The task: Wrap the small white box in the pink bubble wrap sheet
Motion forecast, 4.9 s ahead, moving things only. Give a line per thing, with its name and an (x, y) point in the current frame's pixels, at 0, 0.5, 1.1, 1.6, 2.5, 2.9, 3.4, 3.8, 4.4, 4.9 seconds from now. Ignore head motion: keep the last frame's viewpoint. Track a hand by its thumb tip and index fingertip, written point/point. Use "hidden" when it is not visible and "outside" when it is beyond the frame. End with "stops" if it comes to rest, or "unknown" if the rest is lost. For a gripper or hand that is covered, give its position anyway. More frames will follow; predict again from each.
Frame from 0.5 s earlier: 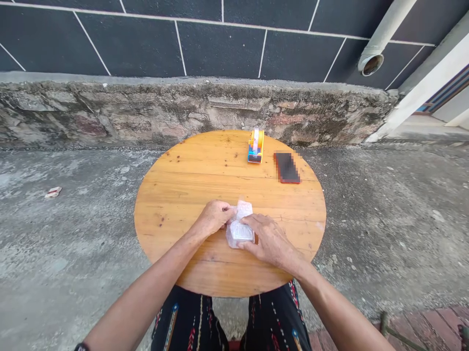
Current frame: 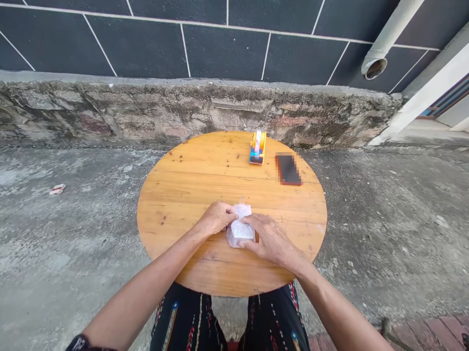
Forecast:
small white box: (243, 230) (242, 227) (242, 223) (243, 221) (242, 217) stops
pink bubble wrap sheet: (241, 226) (240, 224) (240, 221) (242, 219) (242, 216) stops
left hand: (236, 217)/(232, 223) (231, 217)/(228, 220) (229, 212)/(232, 210) (238, 221)/(239, 214) (235, 217)/(239, 206) (236, 226)/(239, 212) stops
right hand: (243, 243)/(239, 223) (242, 234)/(239, 220) (240, 225)/(239, 222) (242, 221)/(242, 206) (242, 216)/(243, 210) (242, 217)/(244, 210) (251, 199)/(250, 198) (240, 199)/(240, 196) (239, 197)/(238, 202) (240, 202)/(238, 207)

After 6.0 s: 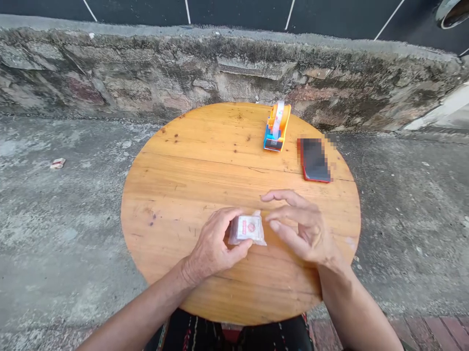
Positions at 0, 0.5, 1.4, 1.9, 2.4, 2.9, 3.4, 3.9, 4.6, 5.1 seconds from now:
small white box: (249, 228) (249, 230) (245, 220) (245, 219) (244, 220) (246, 210) (246, 210) (246, 206) stops
pink bubble wrap sheet: (248, 229) (247, 231) (243, 221) (243, 220) (243, 219) (245, 211) stops
left hand: (245, 239)/(245, 213) (240, 243)/(245, 205) (237, 232)/(239, 200) (236, 234)/(241, 203) (231, 232)/(231, 193) (228, 225)/(220, 188) (228, 226)/(230, 190) (216, 212)/(210, 184) (208, 200)/(207, 185) (201, 211)/(203, 193)
right hand: (270, 226)/(263, 222) (252, 258)/(242, 209) (254, 236)/(248, 200) (259, 238)/(252, 209) (250, 234)/(244, 195) (252, 224)/(250, 188) (249, 223)/(249, 187) (250, 220)/(250, 185) (283, 183)/(268, 181) (291, 204)/(280, 194)

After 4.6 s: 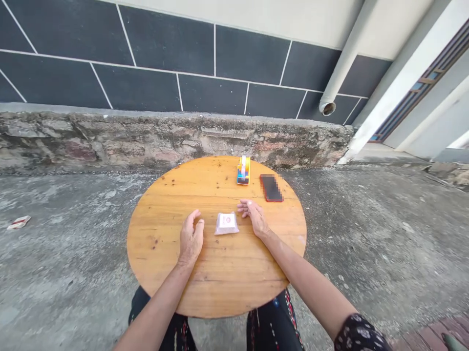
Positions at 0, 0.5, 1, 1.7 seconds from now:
left hand: (200, 221)/(199, 211) (195, 229)/(197, 216) outside outside
right hand: (248, 201)/(241, 203) (254, 213)/(249, 210) outside/(240, 349) outside

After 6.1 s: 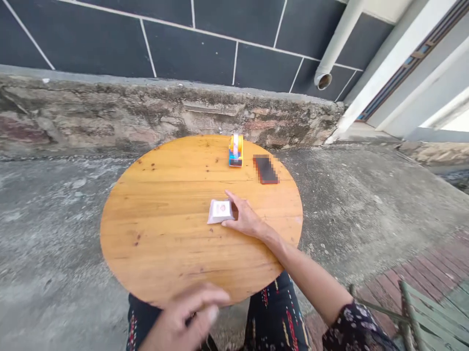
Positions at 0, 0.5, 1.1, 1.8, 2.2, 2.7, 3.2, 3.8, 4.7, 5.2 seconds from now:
small white box: (221, 209) (228, 229) stops
pink bubble wrap sheet: (221, 212) (227, 230) stops
smartphone in red case: (266, 170) (266, 170) (275, 185) (286, 238) (278, 234) (277, 233) (278, 238) (280, 239) (282, 201) (271, 185)
right hand: (226, 225)/(227, 191) (256, 207)/(260, 185) (276, 198)/(287, 184) (289, 275)/(302, 242) (293, 249)/(290, 226) (282, 251)/(287, 226) (299, 255)/(298, 232) (301, 256)/(298, 235) (297, 200)/(290, 196) (281, 188)/(277, 190)

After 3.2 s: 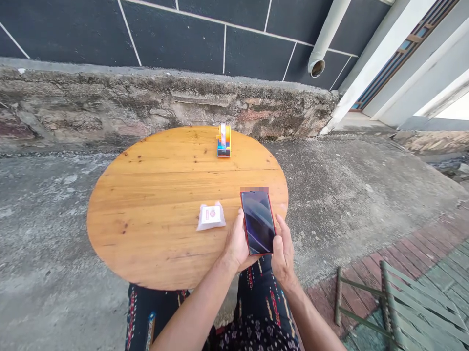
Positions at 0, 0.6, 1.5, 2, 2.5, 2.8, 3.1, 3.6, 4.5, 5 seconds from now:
smartphone in red case: (258, 221) (259, 222) (265, 188) (256, 173) (257, 175) (254, 170) stops
left hand: (242, 209)/(260, 209) (243, 209)/(260, 209) (246, 210)/(263, 212) (256, 215)/(263, 216) (261, 218)/(267, 218) (258, 248)/(269, 241) (196, 224)/(194, 207) (207, 222)/(202, 200) (210, 219)/(203, 200) (212, 222)/(204, 200)
right hand: (278, 236)/(278, 216) (279, 237)/(278, 218) (278, 186)/(274, 183) (265, 176)/(263, 178) (256, 189)/(266, 175) (255, 194)/(256, 184) (230, 209)/(224, 203) (213, 209)/(210, 208) (214, 192)/(215, 197) (216, 188)/(217, 193)

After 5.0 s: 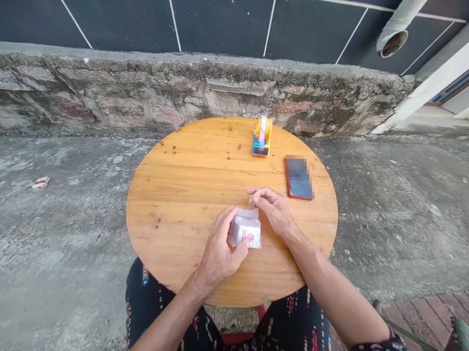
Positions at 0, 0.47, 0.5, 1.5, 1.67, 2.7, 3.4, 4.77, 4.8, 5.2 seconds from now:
pink bubble wrap sheet: (246, 228) (249, 230) (249, 230) (247, 214) (246, 211) (247, 218) (252, 215) (251, 214) (249, 212) (245, 211)
left hand: (247, 236)/(240, 209) (246, 242)/(243, 219) (245, 243)/(243, 219) (239, 239)/(243, 228) (237, 241)/(244, 233) (234, 189)/(231, 176) (230, 188)/(232, 177) (220, 196)/(217, 199) (218, 195)/(214, 199) (222, 188)/(217, 182)
right hand: (256, 198)/(256, 204) (260, 194)/(261, 202) (261, 194)/(261, 201) (258, 174)/(257, 178) (255, 167)/(255, 170) (243, 189)/(249, 186) (270, 188)/(271, 195) stops

